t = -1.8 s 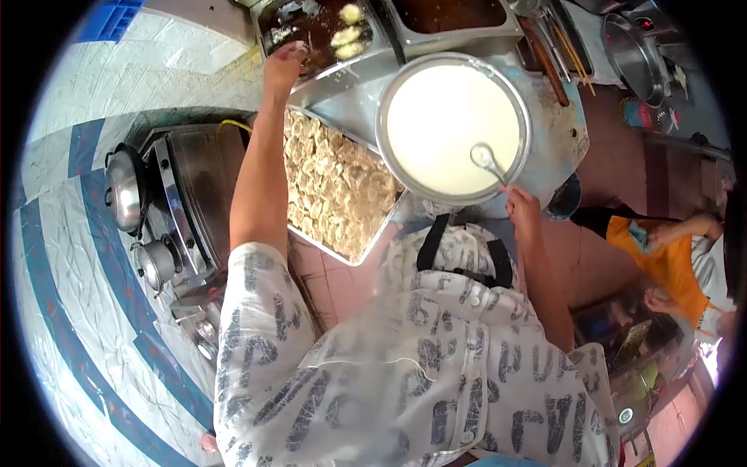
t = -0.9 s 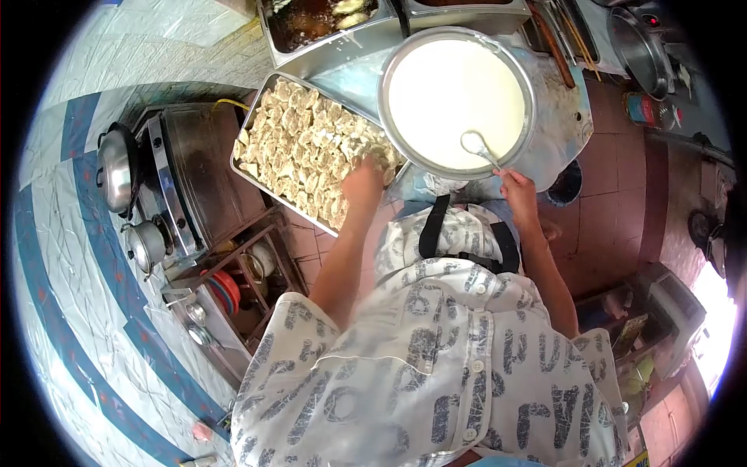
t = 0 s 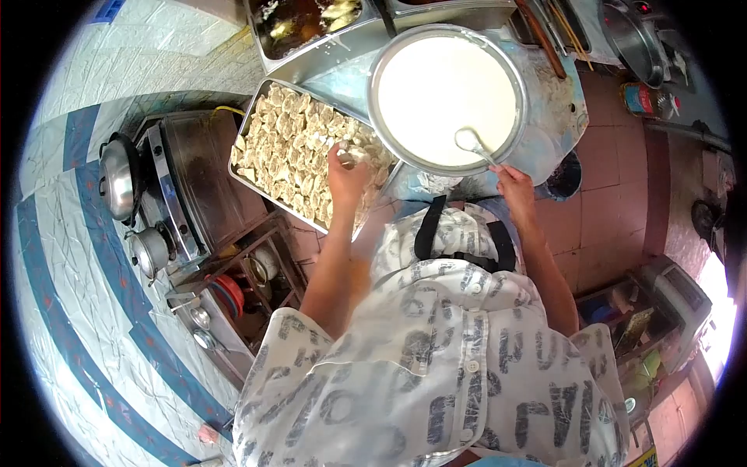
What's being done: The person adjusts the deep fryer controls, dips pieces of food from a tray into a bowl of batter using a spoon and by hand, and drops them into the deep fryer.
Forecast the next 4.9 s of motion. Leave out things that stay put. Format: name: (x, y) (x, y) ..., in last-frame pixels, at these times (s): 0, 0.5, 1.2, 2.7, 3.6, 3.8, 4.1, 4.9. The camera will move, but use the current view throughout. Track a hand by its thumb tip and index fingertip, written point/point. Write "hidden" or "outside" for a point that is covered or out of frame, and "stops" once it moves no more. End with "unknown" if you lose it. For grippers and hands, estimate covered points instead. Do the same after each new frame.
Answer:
metal spoon: (474, 145) (492, 138) (504, 138) (489, 130) (488, 142) (483, 131) (496, 148) (487, 124)
stuffed food piece: (349, 154) (440, 140) (460, 142) (454, 137) (451, 133) (453, 137) (453, 141) (462, 134)
left hand: (363, 161)/(342, 144) (434, 146)/(437, 141) (460, 149)/(452, 134) (445, 130)/(454, 133) (441, 130)/(446, 130) (441, 131)/(451, 133) (447, 135)/(456, 136) (451, 131)/(459, 128)
right hand: (498, 168)/(490, 168) (516, 160)/(514, 161) (517, 160)/(519, 165) (510, 158)/(510, 160) (510, 162)/(512, 165) (508, 160)/(507, 158) (510, 170)/(513, 170) (506, 150)/(500, 153)

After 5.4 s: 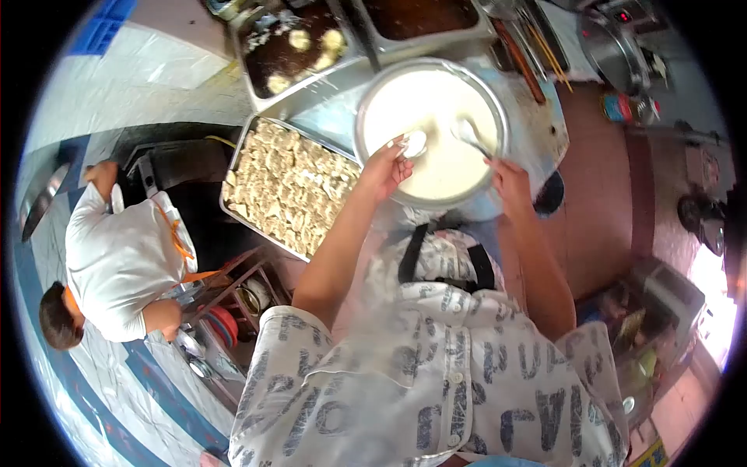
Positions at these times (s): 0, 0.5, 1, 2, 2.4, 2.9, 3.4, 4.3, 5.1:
metal spoon: (469, 137) (466, 169) (461, 158) (455, 167) (452, 167) (456, 165) (480, 166) (476, 159) (450, 167)
stuffed food piece: (414, 144) (290, 55) hidden hidden hidden hidden hidden hidden hidden
stuffed food piece: hidden hidden hidden hidden hidden (350, 193) (442, 170) (434, 170) (426, 166)
left hand: (402, 141)/(409, 135) (287, 54)/(287, 53) (291, 88)/(290, 83) (371, 195)/(361, 192) (375, 193)/(360, 189) (347, 192)/(354, 188) (440, 178)/(436, 163) (421, 166)/(429, 167) (417, 159)/(425, 167)
right hand: (495, 161)/(485, 162) (489, 189)/(481, 192) (485, 177)/(477, 182) (479, 188)/(471, 190) (477, 187)/(470, 190) (479, 186)/(474, 189) (493, 186)/(498, 192) (492, 180)/(494, 186) (480, 183)/(479, 184)

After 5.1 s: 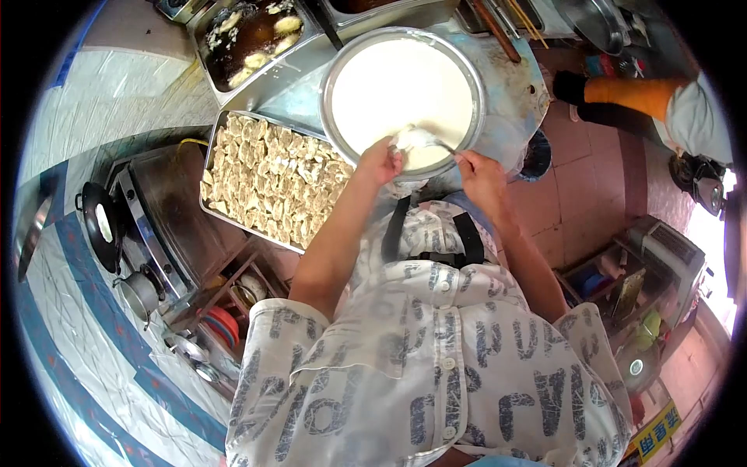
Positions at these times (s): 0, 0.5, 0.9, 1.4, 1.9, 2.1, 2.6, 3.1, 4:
metal spoon: (430, 140) (438, 140) (448, 131) (450, 119) (429, 153) (433, 105) (438, 142) (441, 133) (435, 142)
stuffed food piece: (404, 139) (400, 136) (406, 136) (408, 138) (413, 137) (406, 131) (238, 55) hidden hidden
left hand: (394, 133)/(403, 140) (393, 135)/(400, 136) (397, 134)/(406, 136) (396, 135)/(404, 136) (402, 135)/(410, 133) (394, 130)/(404, 129) (224, 64)/(231, 59) (207, 103)/(200, 98) (326, 186)/(314, 177)
right hand: (463, 155)/(462, 155) (463, 161)/(463, 163) (469, 151)/(468, 151) (470, 145)/(468, 142) (443, 158)/(441, 162) (462, 133)/(451, 134) (465, 159)/(456, 164) (469, 154)/(459, 158) (461, 161)/(454, 163)

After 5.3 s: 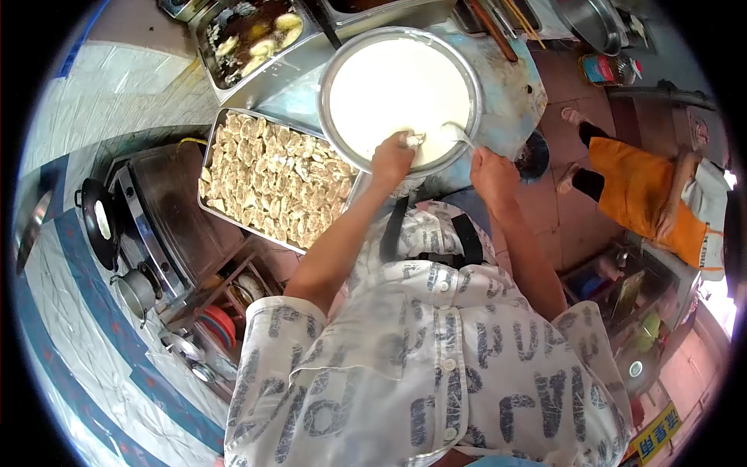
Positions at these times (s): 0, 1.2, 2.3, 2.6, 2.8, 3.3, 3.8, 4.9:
metal spoon: (458, 133) (432, 139) (427, 136) (448, 139) (430, 135) (440, 139) (424, 161) (439, 138)
stuffed food piece: (414, 139) (405, 140) (404, 135) (410, 136) (406, 137) (405, 135) (414, 134) (243, 37)
left hand: (412, 148)/(409, 134) (397, 136)/(404, 139) (404, 143)/(402, 132) (405, 139)/(405, 132) (397, 137)/(400, 134) (391, 135)/(399, 137) (402, 136)/(410, 136) (232, 39)/(236, 41)
right hand: (474, 154)/(478, 161) (461, 157)/(460, 154) (457, 157)/(459, 158) (468, 157)/(471, 161) (460, 156)/(459, 156) (464, 158)/(464, 159) (444, 163)/(441, 165) (466, 158)/(457, 162)

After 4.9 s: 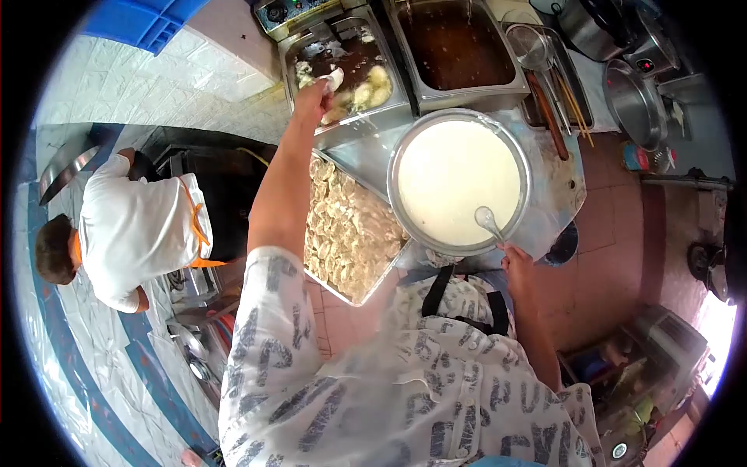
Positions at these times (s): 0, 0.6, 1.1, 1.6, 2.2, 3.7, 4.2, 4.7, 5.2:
stuffed food piece: hidden hidden hidden hidden (407, 209) (460, 217) stops
left hand: (324, 79)/(326, 81) (324, 164)/(321, 157) (373, 211)/(362, 203) (376, 209)/(365, 200) (412, 215)/(409, 201) (458, 216)/(457, 210) (453, 213)/(458, 212) (453, 213)/(458, 208) (456, 214)/(464, 211)

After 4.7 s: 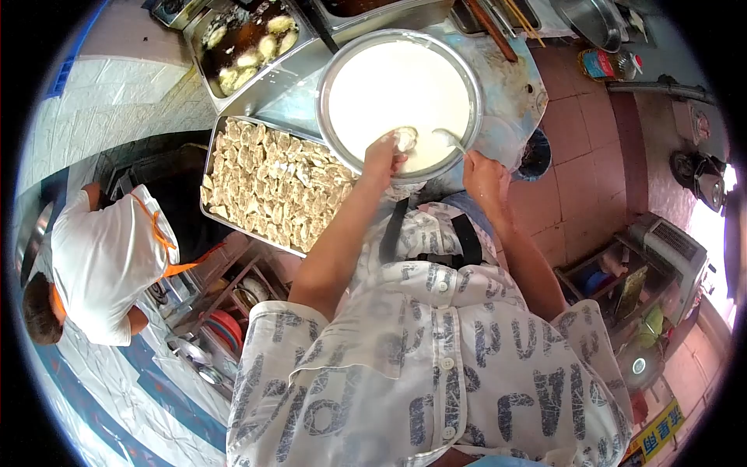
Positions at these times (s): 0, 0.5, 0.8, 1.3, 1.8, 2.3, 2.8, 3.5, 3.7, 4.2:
metal spoon: (448, 139) (440, 134) (435, 133) (441, 131) (437, 125) (436, 128) (431, 139) (450, 138) (433, 140) (443, 140)
right hand: (468, 157)/(470, 158) (463, 151)/(464, 153) (458, 152)/(460, 155) (460, 152)/(465, 157) (458, 149)/(461, 150) (458, 155)/(458, 157) (456, 153)/(455, 155) (468, 155)/(473, 158) (465, 155)/(466, 156) (463, 158)/(466, 156)

